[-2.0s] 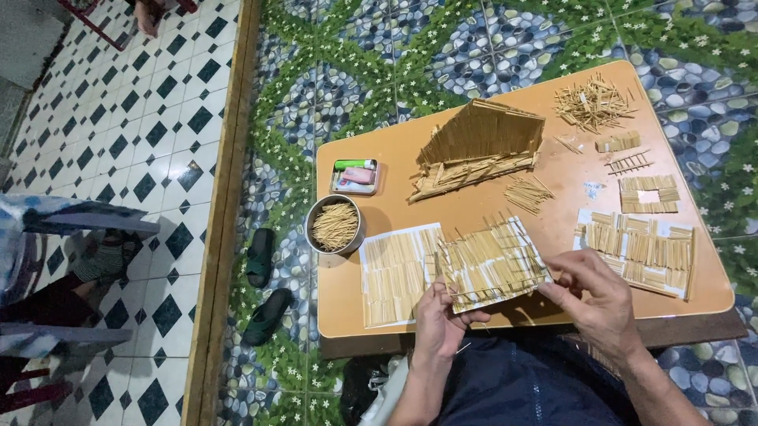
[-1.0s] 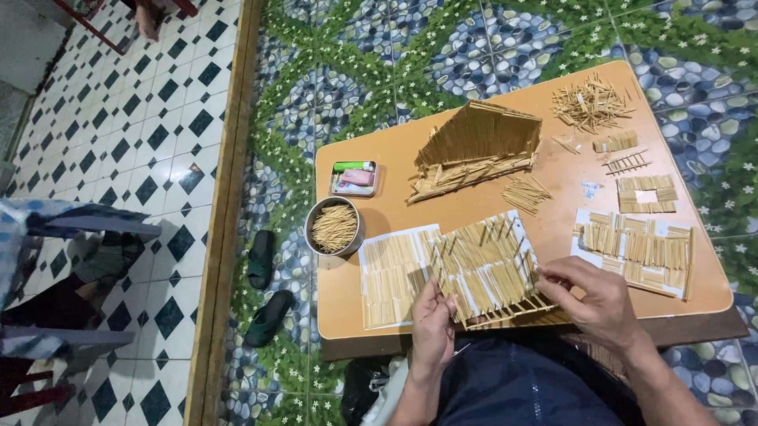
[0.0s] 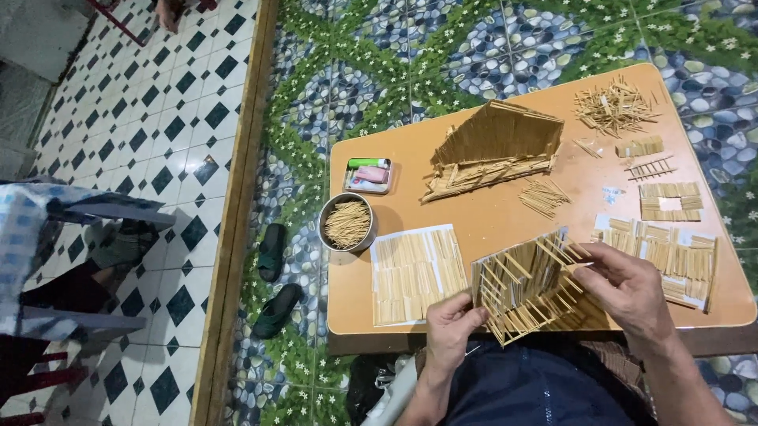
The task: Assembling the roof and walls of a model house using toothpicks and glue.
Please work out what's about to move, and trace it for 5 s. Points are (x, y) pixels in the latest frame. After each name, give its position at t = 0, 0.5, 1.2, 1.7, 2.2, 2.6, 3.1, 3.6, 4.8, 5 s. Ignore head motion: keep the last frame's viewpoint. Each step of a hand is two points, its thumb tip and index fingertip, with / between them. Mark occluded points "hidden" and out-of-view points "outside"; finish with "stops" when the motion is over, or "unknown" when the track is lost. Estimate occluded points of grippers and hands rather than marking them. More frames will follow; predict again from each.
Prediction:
square toothpick platform with railings: (525, 288) (524, 304) (511, 293) (521, 310) (511, 298) (501, 287) (509, 281) (513, 270) (502, 249) (502, 249)
narrow paper-backed toothpick strip: (676, 259) (676, 259) (676, 259) (676, 259) (676, 259) (672, 255) (668, 250) (678, 229) (533, 276) (520, 279)
left hand: (485, 313)/(488, 303) (485, 312)/(487, 289) (460, 296)/(471, 299) (461, 288)/(471, 293) (459, 284)/(470, 278) (449, 278)/(456, 267) (461, 275)/(458, 258) (464, 273)/(457, 247) (502, 298)/(498, 262) (492, 292)/(498, 288)
right hand: (576, 277)/(570, 249) (538, 283)/(524, 266) (545, 254)/(548, 258) (534, 266)/(533, 239) (528, 267)/(528, 238) (650, 251)/(662, 238) (661, 267)/(682, 238) (716, 248)/(727, 237) (575, 291)/(565, 272) (553, 302)/(543, 272)

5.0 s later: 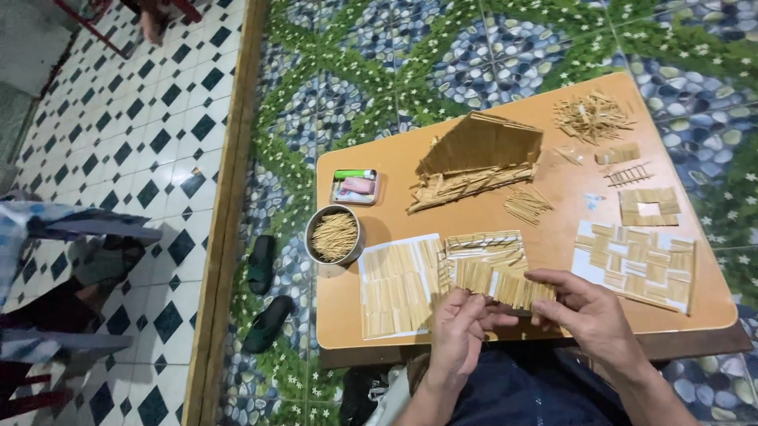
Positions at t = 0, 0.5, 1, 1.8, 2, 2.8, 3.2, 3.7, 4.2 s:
narrow paper-backed toothpick strip: (505, 285) (497, 285) (489, 283) (494, 299) (490, 297) (481, 321) (476, 316) (474, 297) (464, 278)
left hand: (478, 299)/(484, 295) (474, 296)/(475, 299) (472, 295)/(475, 297) (491, 307)/(494, 307) (484, 303)/(489, 292) (485, 308)/(497, 301) (469, 304)/(488, 284) (479, 325)/(473, 297) (470, 296)/(473, 300)
right hand: (538, 307)/(528, 277) (526, 308)/(528, 273) (514, 314)/(516, 277) (504, 297)/(501, 286) (507, 298)/(508, 290) (501, 314)/(487, 291) (502, 308)/(491, 291) (493, 298)/(488, 284) (497, 302)/(496, 277)

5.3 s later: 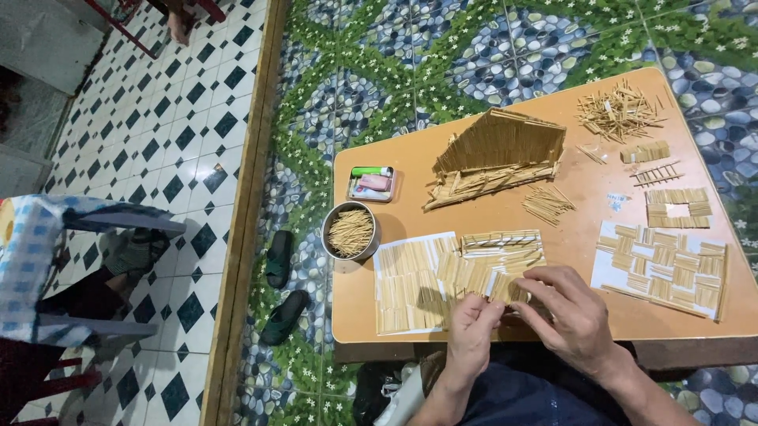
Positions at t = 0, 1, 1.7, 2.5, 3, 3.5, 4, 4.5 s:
narrow paper-backed toothpick strip: (484, 280) (490, 286) (490, 286) (484, 275) (498, 274) (486, 259) (578, 251) (566, 273)
single toothpick: hidden hidden hidden hidden hidden hidden (467, 294) (516, 297)
left hand: (498, 305)/(493, 318) (495, 303)/(504, 317) (495, 301)/(500, 317) (482, 287)/(489, 297) (508, 310)/(513, 300) (469, 299)/(472, 289) (475, 295)/(476, 287) (509, 313)/(513, 302)
right hand: (516, 304)/(520, 282) (510, 310)/(512, 284) (532, 286)/(529, 285) (562, 261)/(553, 264) (516, 309)/(516, 307) (505, 278)/(509, 277) (596, 257)/(591, 251) (531, 299)/(522, 291)

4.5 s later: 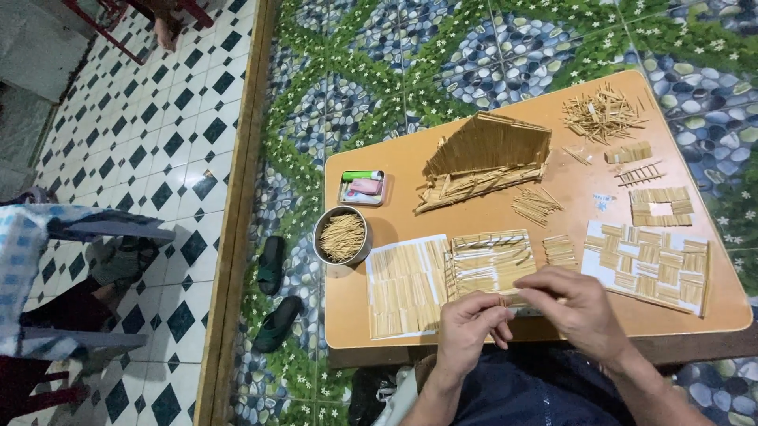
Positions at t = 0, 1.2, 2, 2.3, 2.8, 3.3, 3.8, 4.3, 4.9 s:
single toothpick: (512, 296) (475, 301) (478, 312) (480, 312) (485, 316) (490, 313) (498, 310) stops
left hand: (504, 312)/(508, 301) (469, 294)/(469, 282) (469, 299)/(469, 288) (471, 300)/(471, 290) (479, 302)/(480, 292) (483, 304)/(484, 296) (492, 310)/(495, 304) (492, 311)/(494, 303) (501, 312)/(502, 308)
right hand: (526, 298)/(517, 290) (551, 302)/(547, 301) (522, 341)/(511, 322) (525, 338)/(515, 324) (543, 344)/(530, 333) (559, 371)/(548, 355) (503, 331)/(493, 292) (504, 324)/(498, 294) (508, 306)/(504, 306)

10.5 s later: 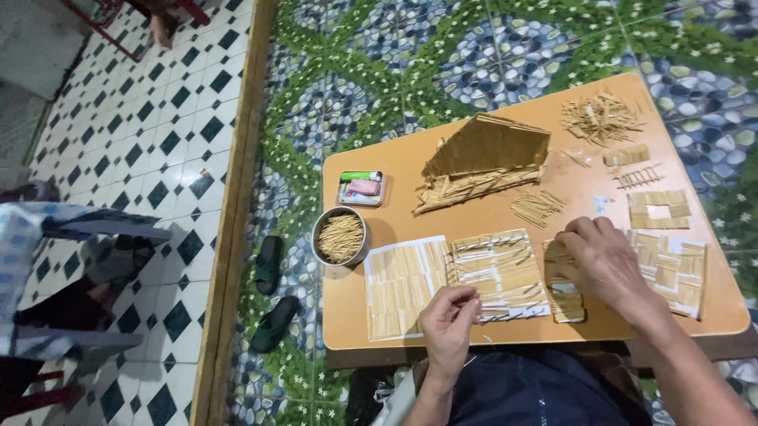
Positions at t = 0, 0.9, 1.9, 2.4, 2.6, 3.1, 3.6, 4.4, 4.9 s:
round metal bowl of toothpicks: (340, 237) (340, 237) (340, 229) (343, 217) (343, 216) (344, 209) stops
small plastic tray with green and pink items: (361, 188) (361, 188) (361, 188) (361, 188) (361, 188) (361, 188) (356, 179) (350, 164) (327, 266)
left hand: (477, 304)/(476, 291) (445, 313)/(414, 283) (373, 252)/(327, 232) (376, 244)/(329, 225) (373, 245)/(324, 225) (384, 220)/(351, 186) (387, 194)/(382, 172) (373, 189)/(375, 138) (347, 284)/(349, 244)

